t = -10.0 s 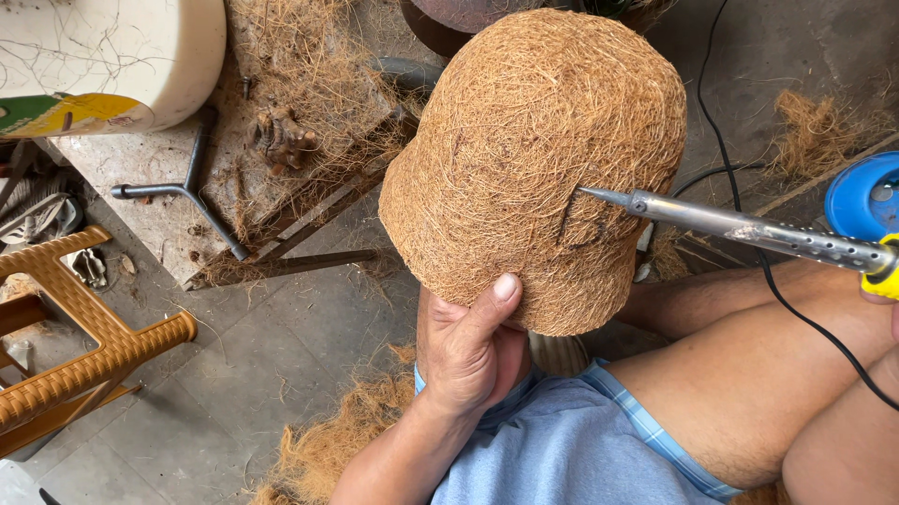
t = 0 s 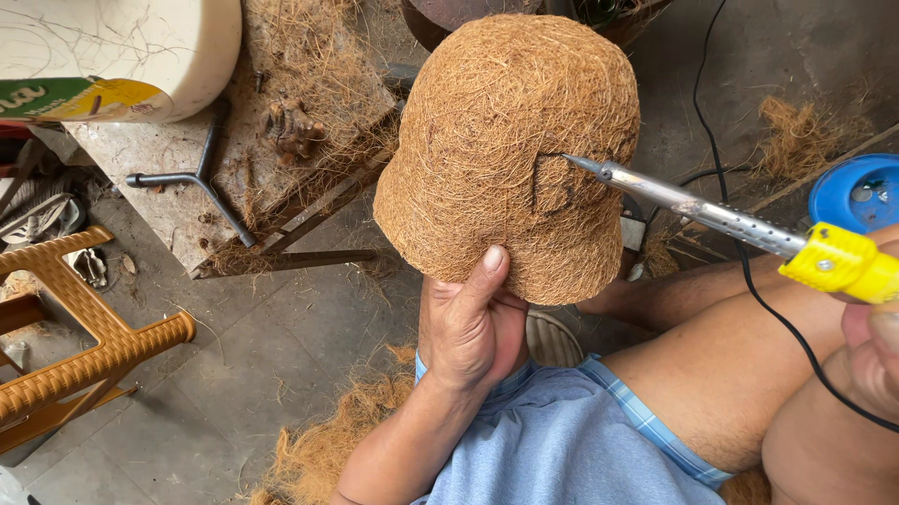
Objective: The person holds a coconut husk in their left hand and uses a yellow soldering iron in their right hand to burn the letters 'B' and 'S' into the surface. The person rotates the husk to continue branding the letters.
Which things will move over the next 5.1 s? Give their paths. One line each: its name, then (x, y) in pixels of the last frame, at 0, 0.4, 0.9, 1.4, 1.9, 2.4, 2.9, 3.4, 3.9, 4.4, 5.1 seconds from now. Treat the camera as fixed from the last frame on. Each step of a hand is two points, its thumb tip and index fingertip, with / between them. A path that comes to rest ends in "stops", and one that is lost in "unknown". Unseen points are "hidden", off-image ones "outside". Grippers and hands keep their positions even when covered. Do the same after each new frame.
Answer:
coconut fiber hat with burned letters: (511, 157) (502, 165) (503, 168) (500, 169) (501, 169) (501, 168) (500, 167) (497, 165) stops
yellow soldering iron: (822, 258) (782, 270) (765, 294) (756, 300) (754, 304) (753, 308) (742, 315) (715, 334) (707, 341) (695, 350) (685, 353)
right hand: (881, 308)/(869, 267) (833, 323)/(863, 285) (809, 335)/(850, 313) (792, 340)/(841, 322) (789, 344)/(838, 332) (791, 345)/(838, 330) (776, 354)/(825, 349) (734, 372)/(806, 366) (722, 379)/(788, 372) (709, 395)/(771, 388) (700, 405)/(757, 397)

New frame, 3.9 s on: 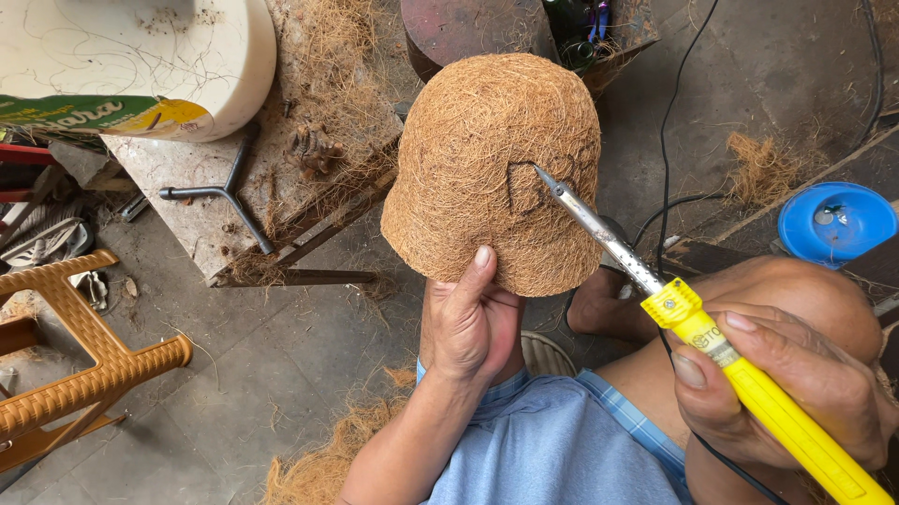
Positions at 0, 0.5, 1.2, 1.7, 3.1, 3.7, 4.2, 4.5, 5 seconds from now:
coconut fiber hat with burned letters: (496, 174) (493, 174) (491, 172) (494, 165) (520, 220) (476, 231) (482, 224) (496, 228) (514, 258)
yellow soldering iron: (677, 309) (667, 314) (659, 317) (741, 317) (707, 145) (620, 167) (666, 189) (794, 188) (862, 224)
left hand: (489, 253)/(468, 204) (488, 252)/(464, 202) (489, 254)/(465, 205) (483, 256)/(459, 206) (533, 312)/(527, 272) (535, 376)/(568, 346) (419, 178)/(429, 137) (481, 166)/(481, 136) (560, 211)/(558, 157)
right hand: (692, 340)/(743, 328) (681, 351)/(730, 339) (673, 360)/(719, 350) (799, 353)/(746, 315) (730, 190)/(728, 144) (653, 201)/(647, 168) (712, 226)/(698, 194) (882, 254)/(829, 202) outside

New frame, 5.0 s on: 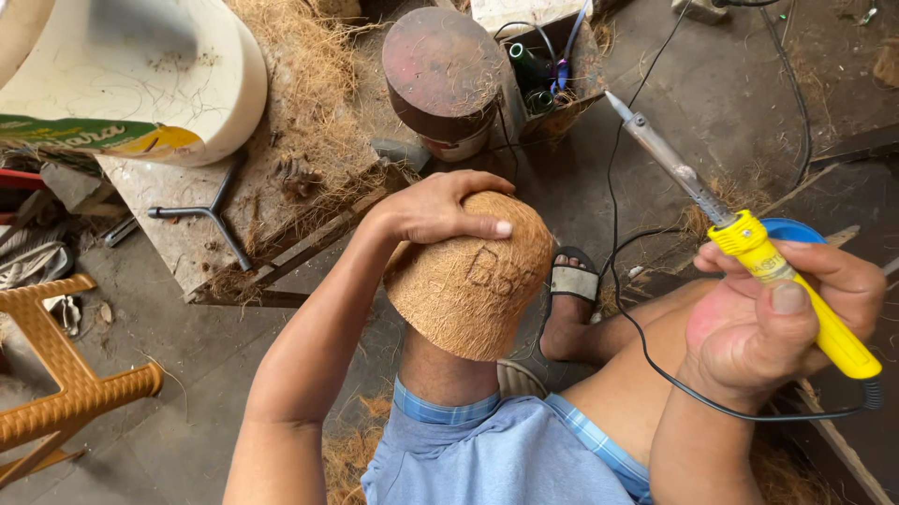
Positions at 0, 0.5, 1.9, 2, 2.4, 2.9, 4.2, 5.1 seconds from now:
coconut fiber hat with burned letters: (472, 274) (556, 114) (570, 109) (570, 110) (568, 111) (570, 110) (571, 106) (573, 101)
yellow soldering iron: (742, 237) (729, 299) (707, 269) (708, 269) (705, 269) (704, 269) (690, 268) (689, 275)
left hand: (506, 228)/(512, 186) (534, 56)/(517, 8) (577, 70)/(541, 17) (577, 70)/(542, 18) (576, 71)/(542, 20) (578, 69)/(543, 19) (578, 68)/(539, 14) (576, 67)/(534, 11)
right hand: (784, 287)/(789, 252) (758, 358)/(798, 327) (730, 302)/(770, 293) (729, 303)/(771, 294) (727, 303)/(769, 295) (725, 306)/(768, 300) (707, 308)/(752, 300) (704, 317)/(744, 310)

